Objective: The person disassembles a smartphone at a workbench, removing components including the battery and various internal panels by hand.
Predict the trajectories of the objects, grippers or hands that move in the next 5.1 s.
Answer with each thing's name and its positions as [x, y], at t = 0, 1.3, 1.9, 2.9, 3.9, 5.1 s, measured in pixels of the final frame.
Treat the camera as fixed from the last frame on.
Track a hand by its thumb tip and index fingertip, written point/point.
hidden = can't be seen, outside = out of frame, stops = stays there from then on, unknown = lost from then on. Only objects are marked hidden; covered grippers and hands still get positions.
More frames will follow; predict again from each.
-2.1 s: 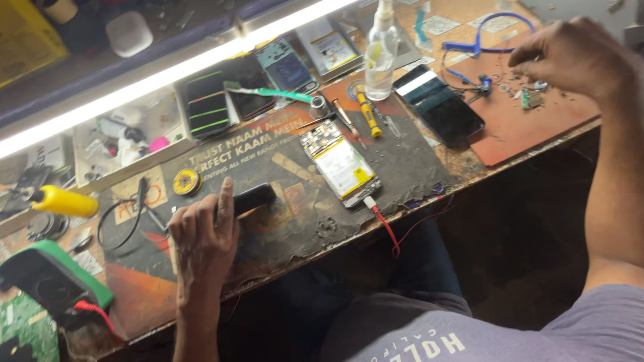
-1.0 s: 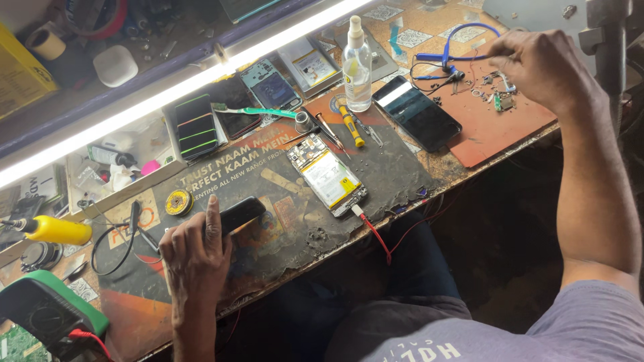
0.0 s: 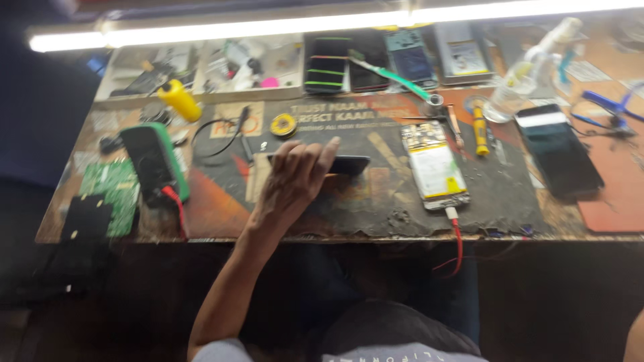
left hand: [312, 169]/[333, 141] [313, 168]/[323, 133] stops
right hand: [600, 109]/[604, 100] [346, 144]/[344, 138] [344, 145]/[343, 138] [343, 154]/[337, 146] [342, 143]/[338, 138] [342, 143]/[341, 136]

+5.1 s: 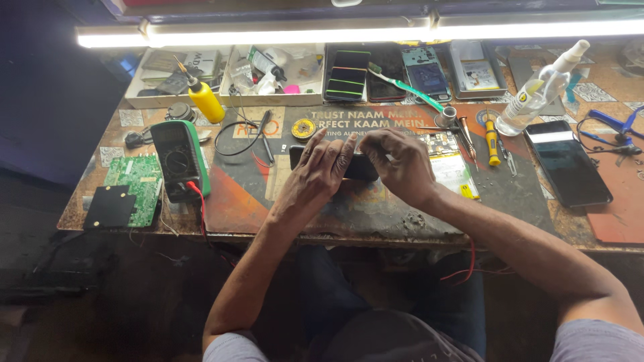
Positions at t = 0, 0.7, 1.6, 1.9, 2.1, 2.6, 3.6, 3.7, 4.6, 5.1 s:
right hand: [365, 147]/[365, 140] [365, 146]/[366, 140] [363, 145]/[363, 139] [365, 145]/[362, 141] [363, 148]/[359, 141] [364, 147]/[364, 136] [364, 147]/[361, 138] [363, 148]/[362, 141] [363, 143]/[367, 137] [420, 109]/[418, 111]

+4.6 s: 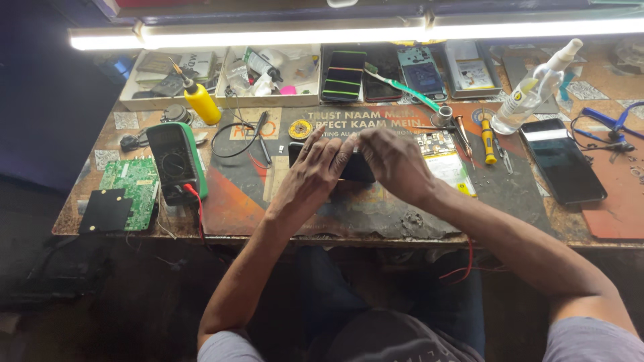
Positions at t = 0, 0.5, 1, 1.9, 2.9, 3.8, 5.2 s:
left hand: [332, 168]/[352, 134] [332, 168]/[352, 136] [334, 170]/[356, 141] [332, 169]/[358, 142] [334, 165]/[357, 135] [320, 173]/[341, 136] [318, 171]/[341, 134]
right hand: [361, 143]/[364, 137] [416, 109]/[414, 111] [439, 114]/[436, 104] [505, 163]/[516, 160] [523, 155]/[524, 148] [367, 162]/[370, 158] [363, 151]/[358, 145]

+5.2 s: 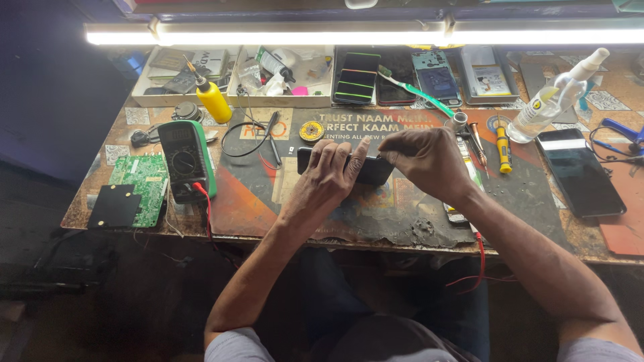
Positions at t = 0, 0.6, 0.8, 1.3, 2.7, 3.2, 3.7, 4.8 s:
left hand: [338, 172]/[364, 137] [338, 173]/[364, 136] [337, 187]/[362, 135] [345, 192]/[362, 142] [348, 196]/[361, 147] [344, 192]/[363, 143] [341, 183]/[360, 136] [342, 182]/[361, 135]
right hand: [385, 154]/[380, 149] [384, 171]/[377, 158] [392, 168]/[378, 155] [442, 98]/[440, 95] [417, 112]/[415, 115] [400, 137]/[393, 125] [395, 145]/[374, 142] [389, 147]/[368, 150]

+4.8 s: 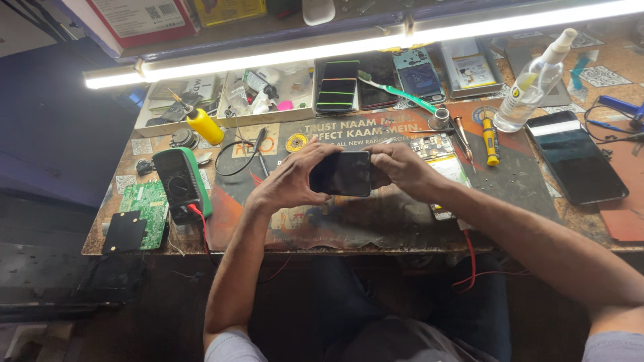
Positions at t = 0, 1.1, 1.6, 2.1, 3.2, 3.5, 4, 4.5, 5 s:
black smartphone: [330, 173] [325, 160] [328, 162] [329, 163] [348, 163] [349, 160] [351, 160] [354, 167] [356, 181]
left hand: [329, 195]/[342, 147] [323, 144]/[297, 132] [331, 146]/[300, 130] [336, 146]/[303, 126] [362, 147]/[332, 114] [371, 153]/[332, 112] [376, 156]/[334, 112] [364, 185]/[352, 114] [364, 204]/[349, 156]
right hand: [373, 155]/[355, 160] [362, 185]/[348, 161] [363, 190]/[349, 174] [365, 189]/[355, 186] [362, 130]/[343, 116] [369, 139]/[351, 114] [376, 139]/[355, 109] [385, 168]/[362, 123] [387, 195]/[358, 150]

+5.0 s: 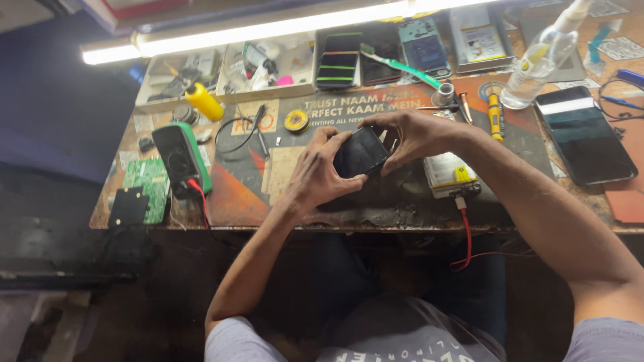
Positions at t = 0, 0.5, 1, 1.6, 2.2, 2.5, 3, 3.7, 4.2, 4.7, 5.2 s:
black smartphone: [354, 156] [353, 162] [353, 161] [351, 162] [349, 170] [338, 160] [334, 167] [337, 171] [339, 166] [355, 140] [364, 139]
left hand: [361, 179]/[347, 129] [357, 186]/[344, 140] [356, 184]/[343, 140] [356, 184]/[343, 136] [352, 198]/[327, 125] [316, 188]/[280, 134] [330, 180]/[273, 137] [327, 176]/[302, 138] [328, 180]/[304, 139] [328, 187]/[305, 141] [341, 203]/[298, 151]
right hand: [385, 171]/[358, 123] [383, 177]/[359, 135] [386, 175]/[361, 137] [380, 181]/[359, 133] [370, 190]/[356, 139] [367, 174]/[357, 131] [357, 188]/[343, 147] [348, 187]/[327, 154] [360, 179]/[342, 148] [364, 149]/[350, 127] [377, 143]/[368, 129]

